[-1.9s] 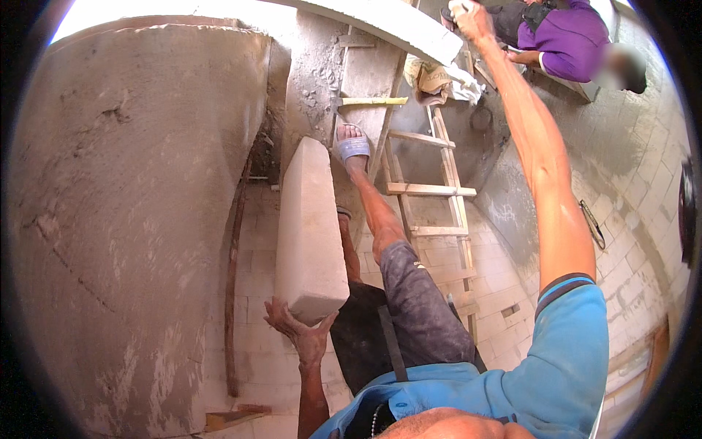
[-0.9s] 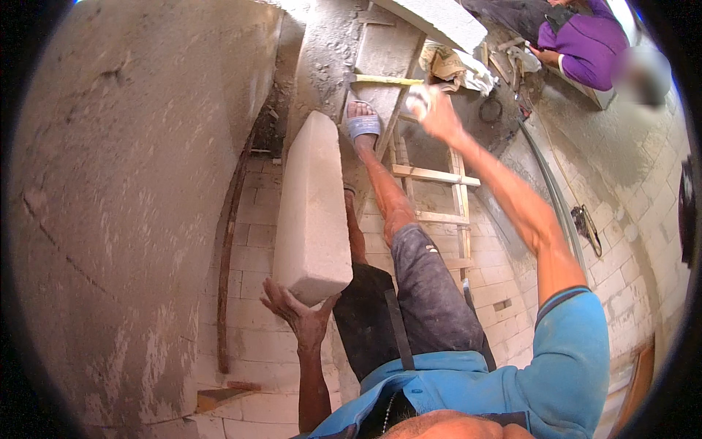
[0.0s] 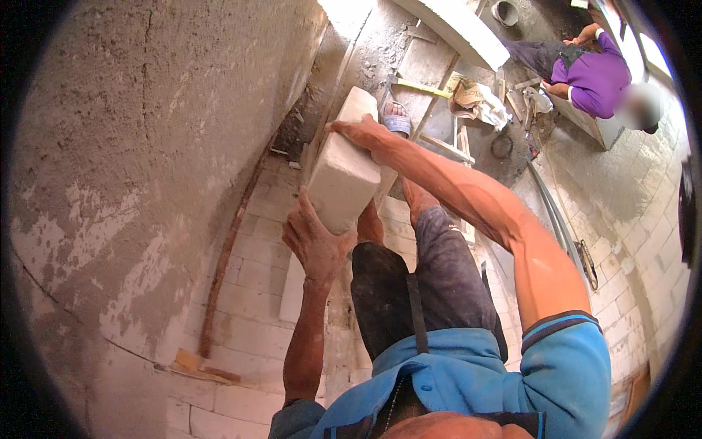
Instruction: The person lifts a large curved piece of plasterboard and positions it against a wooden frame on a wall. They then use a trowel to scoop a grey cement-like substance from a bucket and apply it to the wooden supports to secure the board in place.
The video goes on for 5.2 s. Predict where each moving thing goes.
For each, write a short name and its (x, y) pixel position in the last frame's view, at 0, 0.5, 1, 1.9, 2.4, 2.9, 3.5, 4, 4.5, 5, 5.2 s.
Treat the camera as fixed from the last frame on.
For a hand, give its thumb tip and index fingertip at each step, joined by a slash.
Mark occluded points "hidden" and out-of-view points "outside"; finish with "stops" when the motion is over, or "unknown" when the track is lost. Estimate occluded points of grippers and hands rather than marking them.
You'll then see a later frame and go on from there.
large curved white block: (346, 159) (301, 136) (293, 131) (289, 131) (294, 122) (292, 133) (297, 137) (295, 137) (296, 133) (294, 131) (289, 128)
round mortar bucket: hidden hidden hidden hidden hidden hidden hidden outside outside outside (489, 18)
trowel with pale wooden handle: hidden hidden hidden hidden hidden hidden hidden (496, 4) (496, 4) (516, 10) (511, 49)
small tape measure: (398, 146) (429, 137) (457, 129) (465, 130) (489, 158) (496, 15) (480, 7) (515, 11) hidden hidden hidden
left hand: (351, 228)/(300, 192) (287, 191)/(234, 164) (260, 171)/(222, 165) (254, 170)/(213, 165) (258, 168)/(218, 161) (251, 183)/(213, 182) (250, 190)/(214, 187) (244, 193)/(214, 195) (255, 183)/(215, 183) (255, 180)/(214, 172) (257, 173)/(217, 165)
right hand: (331, 128)/(365, 126) (343, 126)/(350, 123) (445, 108)/(438, 108) (460, 130)/(461, 129) (485, 157)/(485, 155) outside/(490, 3) outside (511, 1)/(510, 9) (411, 50)/(412, 49) outside/(540, 2) (552, 20)/(548, 40)

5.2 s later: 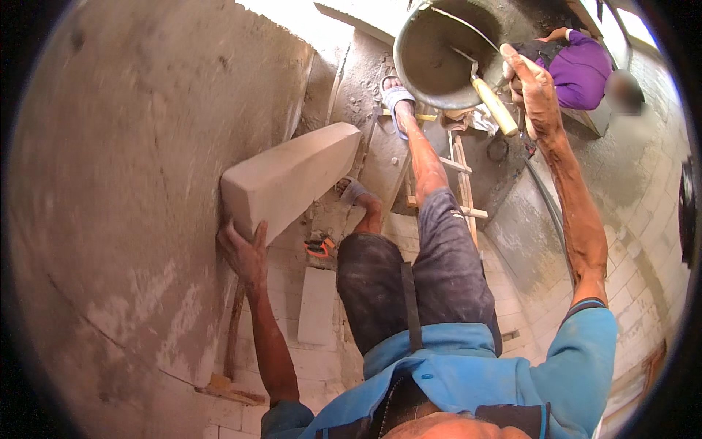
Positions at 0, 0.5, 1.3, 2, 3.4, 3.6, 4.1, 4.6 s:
large curved white block: (287, 176) (280, 184) (283, 188) (282, 195) stops
round mortar bucket: (450, 52) (396, 155) stops
trowel with pale wooden handle: (475, 77) (410, 170) (409, 170) (420, 168) (419, 175) (418, 181) (427, 186) (427, 206)
left hand: (265, 226)/(230, 222) (264, 223)/(229, 220) (265, 225)/(226, 224) (264, 233)/(227, 225) (332, 248)/(329, 248) (348, 251)/(344, 253) (354, 244)/(350, 246) (353, 248)/(349, 247)
right hand: (505, 49)/(504, 71) (409, 154)/(413, 162) (408, 192)/(422, 179) (422, 187)/(430, 182) (418, 209)/(422, 202) (413, 210)/(421, 202) (406, 204)/(417, 197) (418, 227)/(426, 220)

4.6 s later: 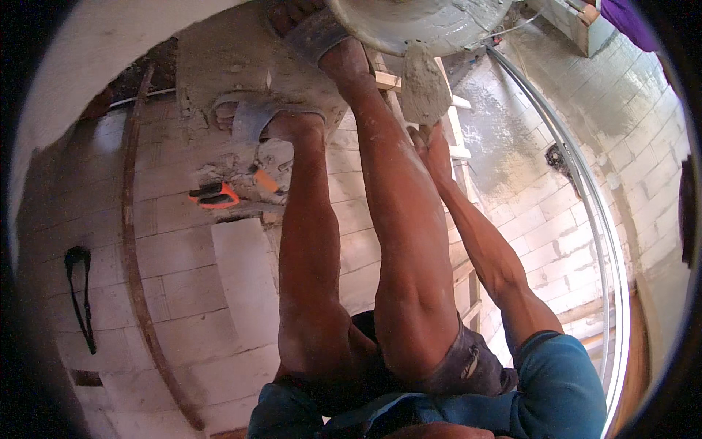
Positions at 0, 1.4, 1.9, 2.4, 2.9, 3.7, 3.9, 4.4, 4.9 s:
trowel with orange handle: (280, 193) (261, 241) (469, 354) (543, 3) outside (622, 155) hidden hidden hidden
left hand: (279, 182)/(271, 179) (270, 289)/(259, 273) (376, 319)/(384, 300) (261, 322)/(264, 304) (294, 350)/(285, 329) (293, 377)/(282, 353) (293, 394)/(281, 374) (335, 303)/(317, 288) (358, 321)/(352, 296)
right hand: (417, 134)/(431, 120) outside (501, 157)/(501, 98) (531, 60)/(533, 61) (392, 14)/(400, 34) (581, 170)/(573, 177) unknown

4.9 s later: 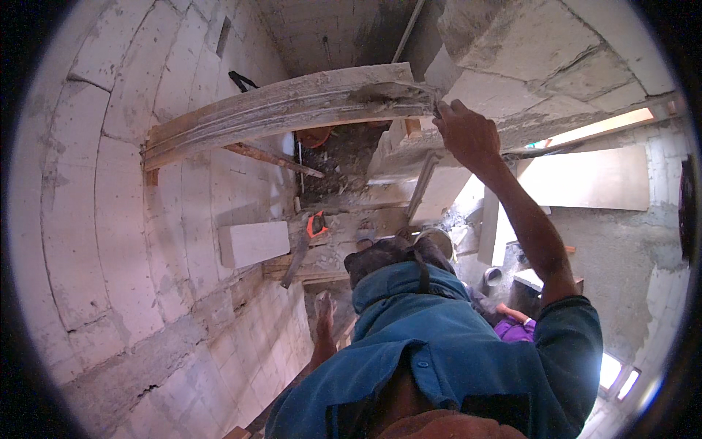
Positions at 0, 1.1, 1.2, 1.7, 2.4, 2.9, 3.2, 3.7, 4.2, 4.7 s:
trowel with orange handle: (400, 99) (424, 87) (401, 84) (406, 101) (391, 101) (449, 247) (446, 261) (424, 253) (428, 252) (449, 264)
left hand: (327, 293)/(325, 292) (326, 280)/(324, 279) (319, 277)/(317, 278) (328, 278)/(324, 278) (307, 286)/(304, 283) (290, 283)/(283, 282) (273, 284)/(261, 283) (258, 280)/(244, 284) (252, 256)/(239, 263) (278, 258)/(270, 255)
right hand: (441, 124)/(448, 112) (418, 136)/(428, 128) (400, 127)/(400, 129) (384, 146)/(387, 144) (399, 149)/(381, 154) (452, 268)/(449, 266) (444, 269)/(445, 270) (421, 259)/(417, 265) (427, 266)/(422, 269) (452, 286)/(446, 291)

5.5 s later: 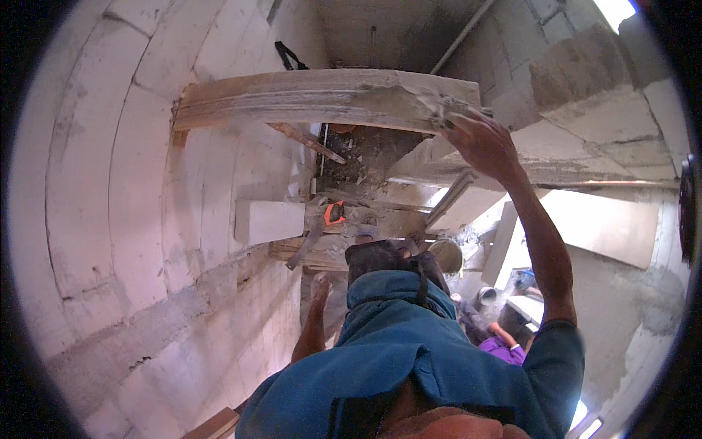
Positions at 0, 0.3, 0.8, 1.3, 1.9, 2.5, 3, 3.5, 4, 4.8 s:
round mortar bucket: (444, 257) (444, 257) (444, 257) (444, 257) (444, 257) (444, 257) (444, 257) (435, 255) (423, 264) (418, 240)
trowel with orange handle: (411, 106) (345, 76) (405, 107) (413, 109) (424, 105) (446, 163) (446, 272) (440, 268) (422, 262) (438, 251)
left hand: (328, 274)/(325, 273) (322, 284)/(320, 282) (329, 277)/(331, 275) (315, 275)/(314, 273) (311, 264)/(313, 261) (306, 248)/(303, 248) (422, 231)/(415, 229) (451, 253)/(453, 244) (429, 254)/(427, 252) (395, 255)/(395, 252)
right hand: (449, 131)/(451, 118) (375, 102)/(376, 85) (443, 139)/(446, 119) (431, 150)/(434, 132) (435, 153)/(445, 138) (446, 218)/(431, 217) (442, 284)/(439, 288) (432, 276)/(432, 276) (417, 266)/(413, 269) (462, 279)/(457, 273)

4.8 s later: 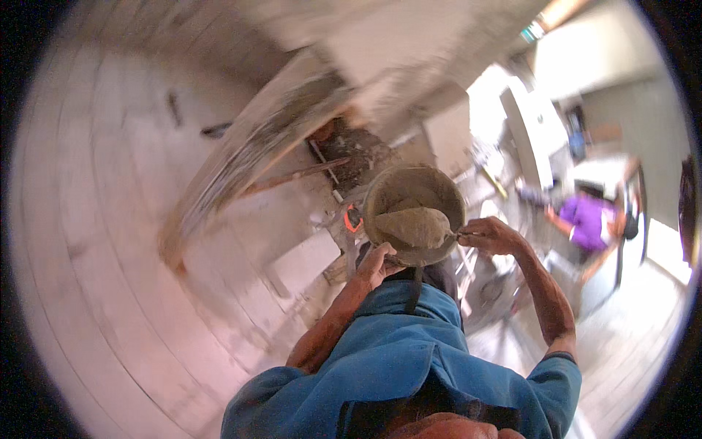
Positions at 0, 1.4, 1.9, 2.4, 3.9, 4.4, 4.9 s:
round mortar bucket: (415, 214) (329, 278) (325, 259) (322, 245) (280, 236) (274, 249) (307, 267)
trowel with orange handle: (420, 227) (293, 112) (272, 126) (243, 154) (251, 239) (181, 208) (194, 211)
left hand: (391, 250)/(395, 243) (334, 307)/(337, 298) (326, 295)/(330, 286) (323, 283)/(328, 277) (293, 273)/(299, 266) (286, 284)/(291, 275) (315, 298)/(317, 291)
right hand: (462, 242)/(459, 234) (329, 143)/(344, 138) (315, 182)/(308, 160) (294, 195)/(281, 167) (271, 219)/(286, 208) (202, 209)/(198, 199) (206, 207)/(224, 201)

